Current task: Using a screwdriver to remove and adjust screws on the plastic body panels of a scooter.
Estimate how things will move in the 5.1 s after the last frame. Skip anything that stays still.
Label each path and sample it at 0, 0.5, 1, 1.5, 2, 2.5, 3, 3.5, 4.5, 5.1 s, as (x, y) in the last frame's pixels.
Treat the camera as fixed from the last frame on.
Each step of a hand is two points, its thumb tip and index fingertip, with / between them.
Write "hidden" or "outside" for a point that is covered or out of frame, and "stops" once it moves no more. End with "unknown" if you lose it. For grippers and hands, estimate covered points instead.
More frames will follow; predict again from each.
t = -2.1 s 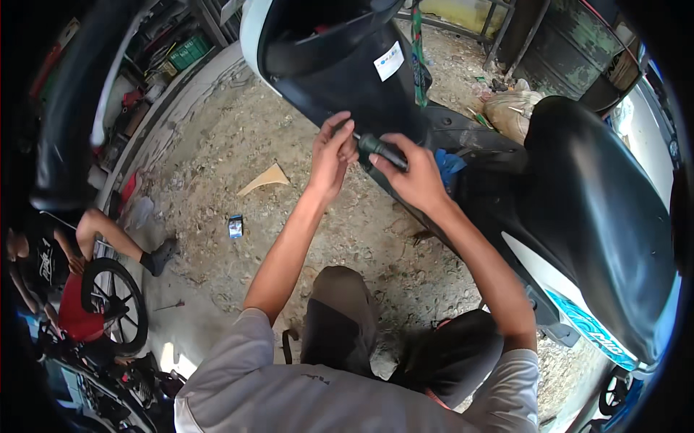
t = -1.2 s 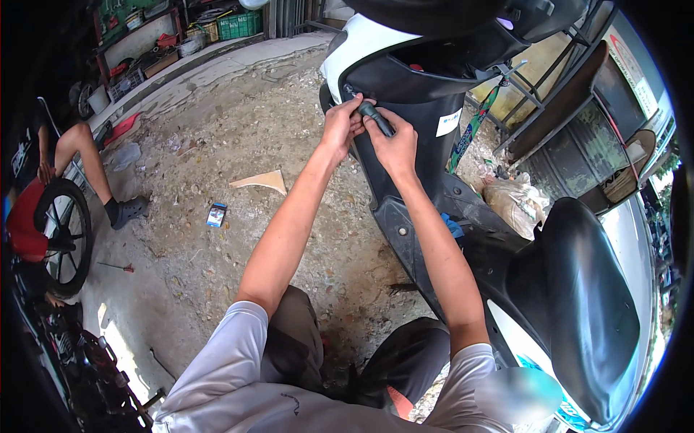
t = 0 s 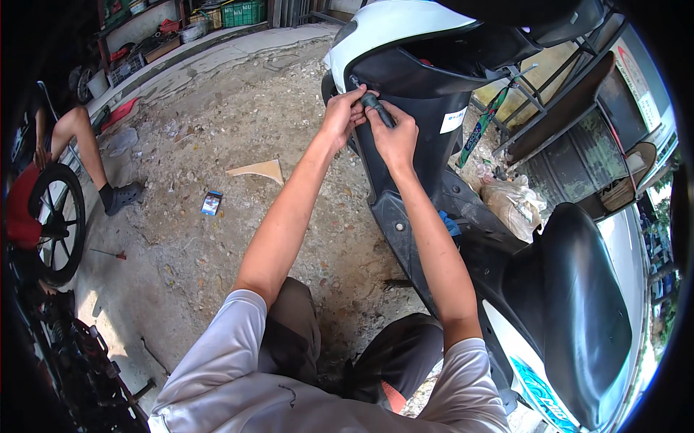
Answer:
left hand: (364, 87)/(378, 96) (365, 87)/(378, 97) (364, 87)/(377, 96) (365, 87)/(378, 96) (363, 86)/(377, 95) (367, 96)/(368, 113) (374, 92)/(375, 112) (381, 99)/(376, 113) (380, 101)/(381, 116) (380, 109)/(384, 114)
right hand: (375, 109)/(381, 105) (376, 109)/(383, 105) (375, 109)/(380, 106) (376, 109)/(379, 105) (374, 109)/(381, 103) (374, 110)/(387, 110) (383, 109)/(396, 113) (388, 118)/(395, 120) (381, 108)/(397, 109) (403, 106)/(393, 127)

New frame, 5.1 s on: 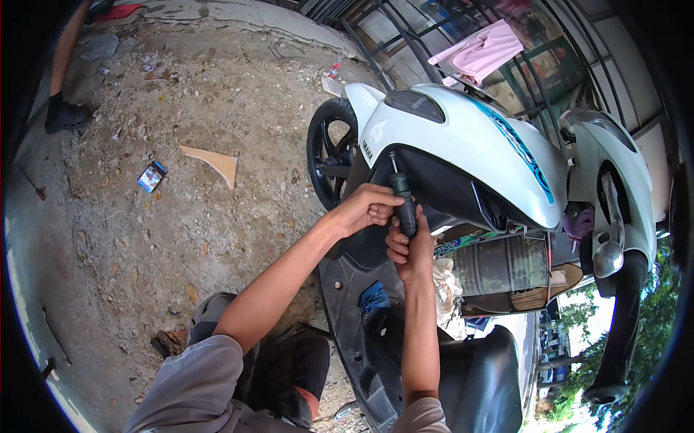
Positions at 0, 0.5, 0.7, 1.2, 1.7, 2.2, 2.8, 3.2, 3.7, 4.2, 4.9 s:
dark green-handled screwdriver: (403, 195) (404, 192) (407, 193) (402, 190) (401, 189) (400, 190) (400, 188) (397, 192) (405, 218) (376, 276) (384, 277)
left hand: (402, 201)/(401, 205) (405, 195)/(397, 209) (412, 198)/(405, 207) (409, 190)/(408, 204) (402, 184)/(390, 208) (404, 187)/(386, 207) (383, 179)/(378, 203) (383, 203)/(376, 213) (382, 203)/(399, 194) (362, 263)/(376, 263) (372, 269)/(384, 272)
right hand: (421, 207)/(398, 217) (422, 204)/(407, 210) (411, 212)/(419, 209) (401, 210)/(419, 195) (402, 202)/(417, 195) (404, 198)/(408, 202) (399, 200)/(410, 200) (400, 195)/(403, 203) (406, 225)/(398, 231) (371, 287)/(382, 276) (376, 290)/(386, 283)

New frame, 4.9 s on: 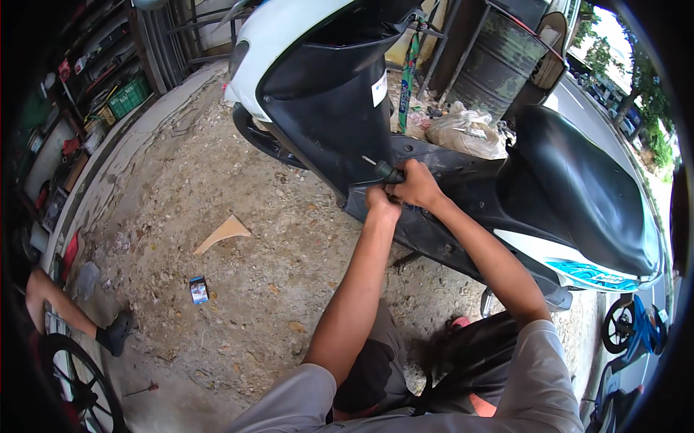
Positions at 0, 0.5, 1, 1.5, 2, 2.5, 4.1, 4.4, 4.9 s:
dark green-handled screwdriver: (387, 172) (358, 153) (362, 183) (361, 221) (368, 211) (351, 221) (355, 229) (367, 223) (353, 210)
left hand: (379, 176)/(390, 168) (346, 170)/(350, 174) (340, 193)/(340, 194) (351, 222)/(352, 216) (348, 207)/(351, 213) (322, 198)/(323, 201) (335, 208)/(333, 212) (346, 204)/(346, 208) (336, 200)/(339, 199)
right hand: (391, 188)/(395, 174) (356, 169)/(364, 163) (354, 188)/(354, 194) (356, 220)/(349, 225) (361, 211)/(354, 215) (348, 222)/(345, 201) (352, 224)/(344, 211) (364, 218)/(354, 208) (354, 206)/(346, 198)

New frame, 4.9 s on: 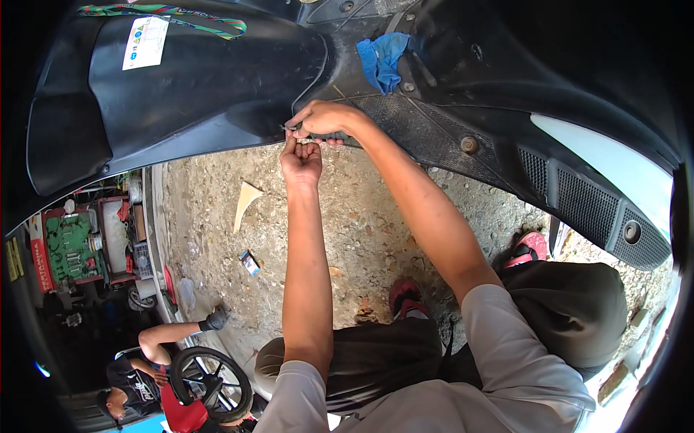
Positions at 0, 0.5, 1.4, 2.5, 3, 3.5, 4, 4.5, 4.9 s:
dark green-handled screwdriver: (312, 134) (308, 133) (303, 130) (310, 126) (311, 120) (310, 124) (298, 128) stops
left hand: (289, 133)/(291, 131) (286, 136)/(290, 138) (285, 127)/(297, 126) (285, 122)/(299, 127) (288, 119)/(307, 112) (284, 124)/(311, 111) (281, 133)/(294, 121) (288, 133)/(296, 121) (288, 133)/(302, 115)
right hand: (298, 137)/(290, 129) (296, 135)/(286, 126) (315, 122)/(325, 123) (306, 114)/(324, 107) (311, 128)/(315, 103) (309, 124)/(312, 98) (308, 131)/(319, 118) (289, 129)/(299, 117) (299, 126)/(314, 122)

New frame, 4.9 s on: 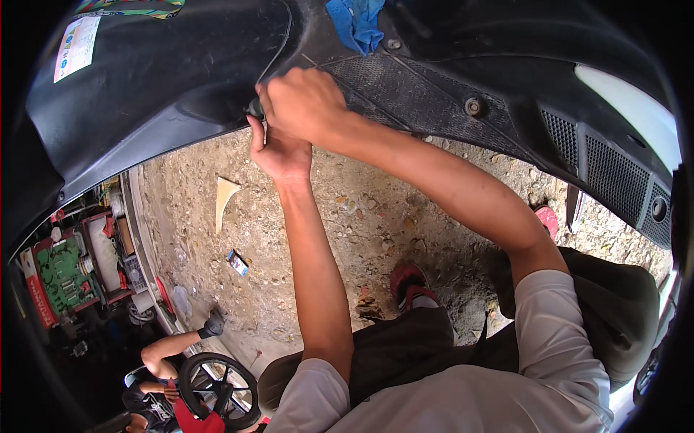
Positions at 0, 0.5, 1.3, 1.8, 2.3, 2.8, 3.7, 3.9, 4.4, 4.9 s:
dark green-handled screwdriver: (258, 108) (259, 109) (263, 111) (264, 109) (260, 106) (256, 110) (342, 150) (448, 289) hidden hidden
left hand: (252, 115)/(267, 93) (250, 119)/(264, 106) (244, 121)/(254, 112) (191, 150)/(207, 138) (192, 117)/(203, 91) (198, 117)/(207, 91) (266, 173)/(278, 155) (371, 268)/(378, 237) unknown
right hand: (263, 105)/(282, 98) (274, 121)/(283, 109) (249, 106)/(261, 117) (299, 129)/(270, 106) (288, 117)/(266, 99) (273, 120)/(268, 101) (332, 144)/(348, 164) (432, 294)/(439, 309) unknown

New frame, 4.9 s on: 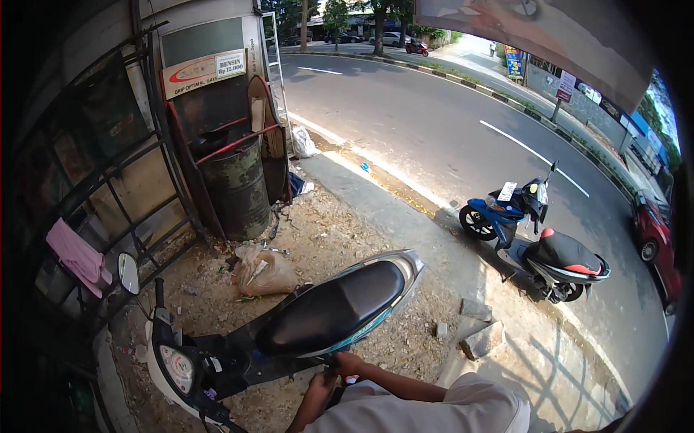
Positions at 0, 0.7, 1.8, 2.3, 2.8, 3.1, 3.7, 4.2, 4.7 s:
dark green-handled screwdriver: (332, 364) (397, 349) (473, 233) (440, 198) (404, 166) (379, 170) (314, 187) (266, 201) (246, 225)
left hand: (338, 374)/(338, 371) (377, 354)/(386, 354) (465, 233)/(461, 242) (438, 207)/(437, 211) (410, 173)/(411, 174) (368, 187)/(368, 187) (303, 197)/(303, 196) (259, 212)/(262, 210) (245, 235)/(248, 230)
right hand: (331, 371)/(333, 363) (393, 358)/(394, 359) (471, 236)/(468, 238) (441, 202)/(440, 205) (409, 169)/(409, 169) (379, 171)/(370, 173) (316, 188)/(304, 191) (268, 202)/(256, 206) (249, 222)/(242, 233)

